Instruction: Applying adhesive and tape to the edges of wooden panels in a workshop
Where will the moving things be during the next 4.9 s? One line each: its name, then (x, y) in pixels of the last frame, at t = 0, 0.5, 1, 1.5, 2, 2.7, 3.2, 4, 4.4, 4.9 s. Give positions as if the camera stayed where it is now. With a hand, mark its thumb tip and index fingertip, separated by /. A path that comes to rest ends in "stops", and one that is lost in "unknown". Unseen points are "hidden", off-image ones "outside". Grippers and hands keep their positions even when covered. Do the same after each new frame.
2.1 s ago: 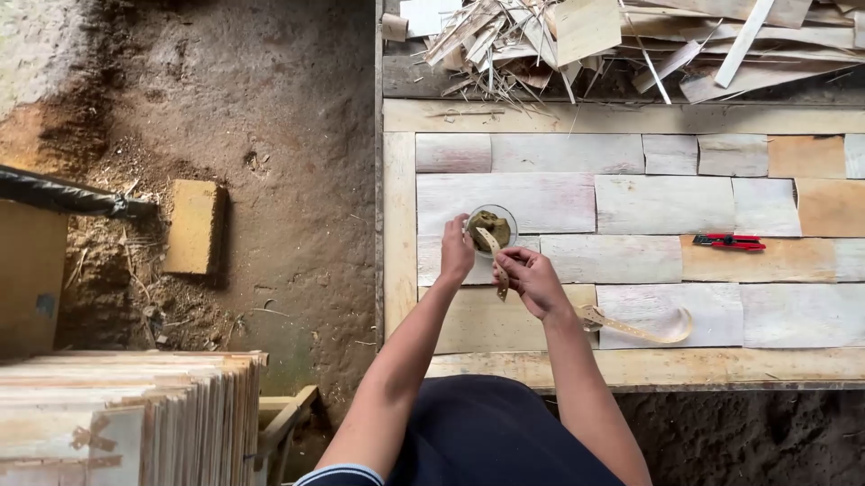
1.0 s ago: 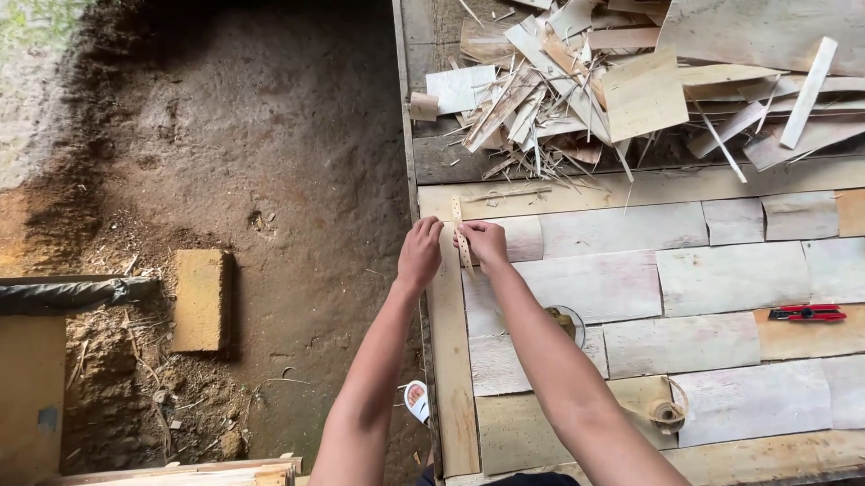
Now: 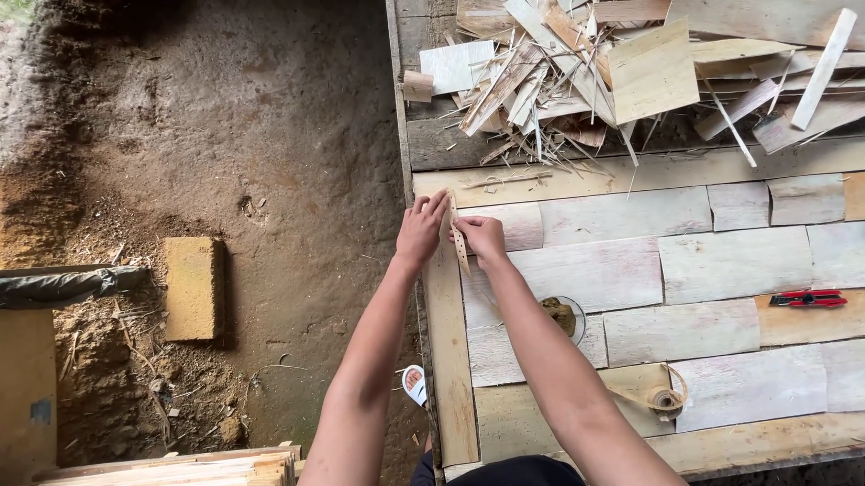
perforated brown paper tape strip: (497, 313) (498, 314) (498, 315) (503, 314) (474, 334) (475, 362) (473, 383) (473, 351) stops
left hand: (429, 224)/(447, 199) (431, 223)/(450, 198) (432, 222)/(452, 198) (435, 221)/(454, 200) (434, 234)/(447, 202) (409, 423)/(409, 407) (391, 478)/(388, 470) outside outside/(392, 482) (439, 365)/(445, 355)
right hand: (450, 220)/(452, 219) (451, 221)/(453, 220) (456, 220)/(457, 219) (457, 236)/(454, 239) (481, 359)/(470, 360) (489, 480)/(472, 476) outside outside outside (561, 345)/(558, 330)

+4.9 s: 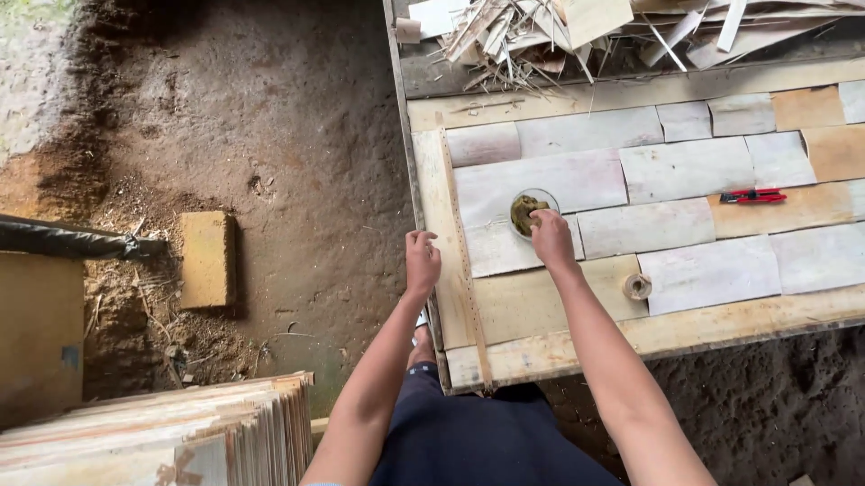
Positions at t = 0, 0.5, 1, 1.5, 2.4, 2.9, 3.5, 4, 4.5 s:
perforated brown paper tape strip: (465, 259) (465, 259) (459, 252) (458, 254) (461, 237) (462, 234) (462, 237) stops
left hand: (431, 250)/(435, 239) (435, 215)/(437, 206) (457, 189)/(441, 183) (448, 188)/(439, 180) (446, 178)/(433, 167) (450, 178)/(436, 167) (451, 183)/(436, 171) (451, 184)/(436, 172) (452, 196)/(437, 183)
right hand: (534, 226)/(531, 215) (518, 226)/(517, 207) (521, 218)/(514, 205) (517, 222)/(512, 210) (464, 130)/(461, 133) (436, 123)/(439, 125) (437, 129)/(442, 131) (435, 130)/(443, 134) (443, 145)/(449, 156)

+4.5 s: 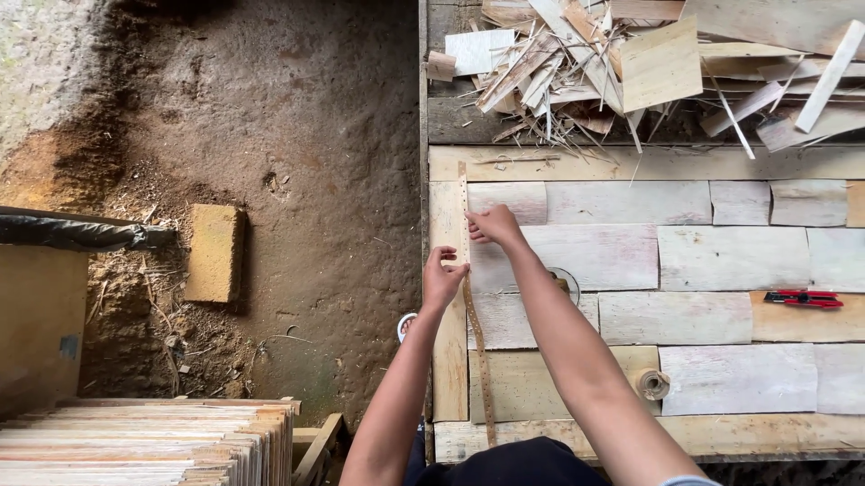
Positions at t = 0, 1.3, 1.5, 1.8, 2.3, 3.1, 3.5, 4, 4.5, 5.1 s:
left hand: (468, 268)/(454, 250) (471, 282)/(456, 262) (470, 282)/(454, 263) (470, 282)/(455, 263) (468, 283)/(453, 265) (467, 290)/(452, 270) (470, 293)/(455, 274) stops
right hand: (466, 214)/(471, 223) (535, 246)/(531, 250) (492, 219)/(485, 218) (464, 207)/(468, 210) (466, 213)/(472, 215) (486, 220)/(475, 205) (481, 203)/(459, 181) (485, 202)/(458, 179) (480, 216)/(455, 190) (477, 221)/(454, 196)

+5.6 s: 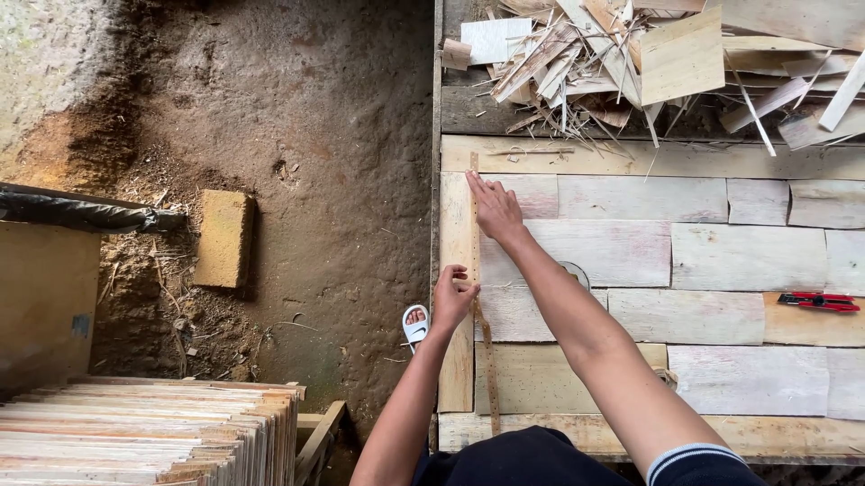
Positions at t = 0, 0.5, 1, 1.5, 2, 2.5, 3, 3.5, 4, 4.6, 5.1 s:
left hand: (479, 287)/(465, 269) (481, 287)/(467, 270) (481, 288)/(468, 270) (481, 290)/(470, 269) (481, 289)/(472, 269) (482, 293)/(470, 270) (479, 294)/(473, 268) (480, 297)/(468, 270) (485, 304)/(472, 282) stops
right hand: (489, 203)/(467, 176) (490, 216)/(467, 191) (487, 218)/(465, 191) (490, 231)/(464, 208) (484, 227)/(461, 201) (495, 233)/(465, 204) (495, 241)/(465, 211) (500, 231)/(481, 217) (542, 305)/(547, 273) (555, 276)/(556, 288) (494, 241)/(493, 238)

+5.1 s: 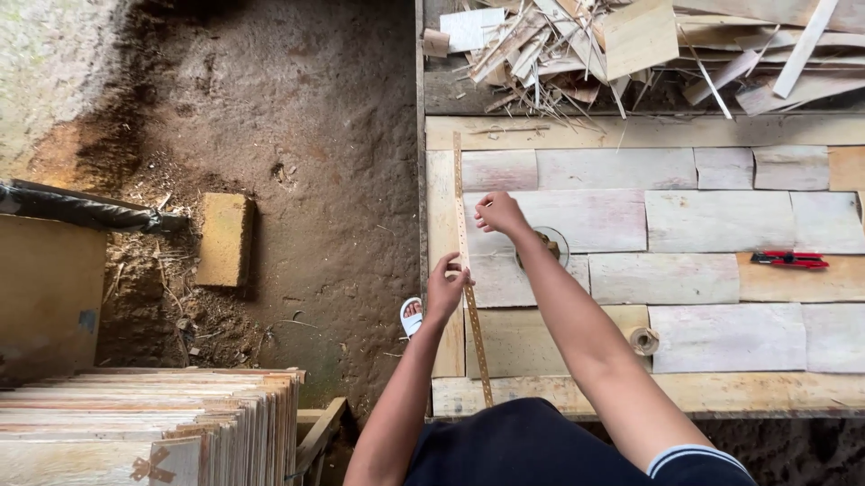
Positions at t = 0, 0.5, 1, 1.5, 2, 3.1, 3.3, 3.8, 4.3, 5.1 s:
left hand: (467, 272)/(457, 252) (467, 276)/(456, 254) (465, 279)/(455, 258) (470, 287)/(458, 266) (468, 297)/(458, 273) stops
right hand: (477, 210)/(477, 209) (455, 198)/(465, 199) (457, 205)/(464, 207) (460, 219)/(472, 221) (460, 238)/(464, 239) (471, 205)/(439, 185) (471, 218)/(442, 201) (468, 200)/(444, 178) (464, 219)/(445, 197) (466, 219)/(448, 200)

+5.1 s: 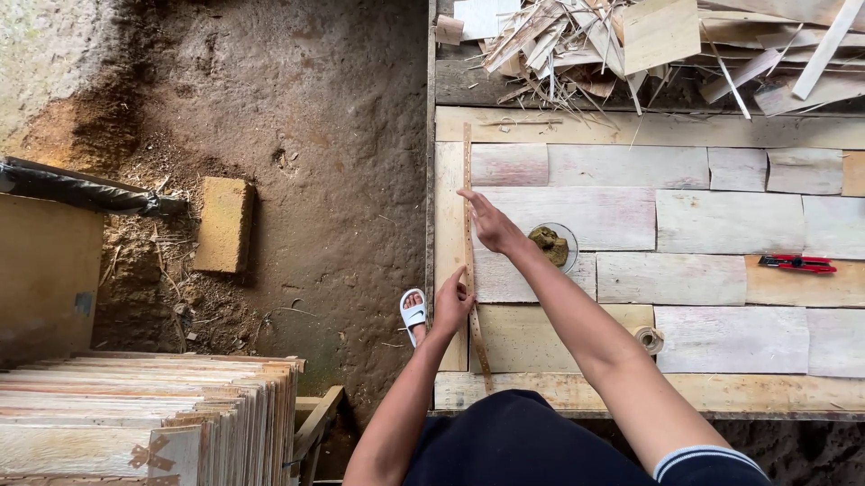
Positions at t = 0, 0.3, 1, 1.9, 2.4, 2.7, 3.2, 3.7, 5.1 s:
left hand: (474, 297)/(463, 266) (475, 298)/(465, 267) (471, 297)/(455, 273) (479, 300)/(462, 276) (478, 300)/(462, 275) (476, 301)/(461, 276) (475, 306)/(461, 282) (476, 313)/(463, 289) (480, 319)/(467, 298)
right hand: (474, 211)/(457, 191) (475, 236)/(452, 219) (540, 264)/(544, 247) (509, 231)/(502, 229) (466, 237)/(475, 233) (466, 238)/(470, 239) (467, 249)/(471, 249) (466, 266)/(469, 267) (479, 238)/(459, 216)

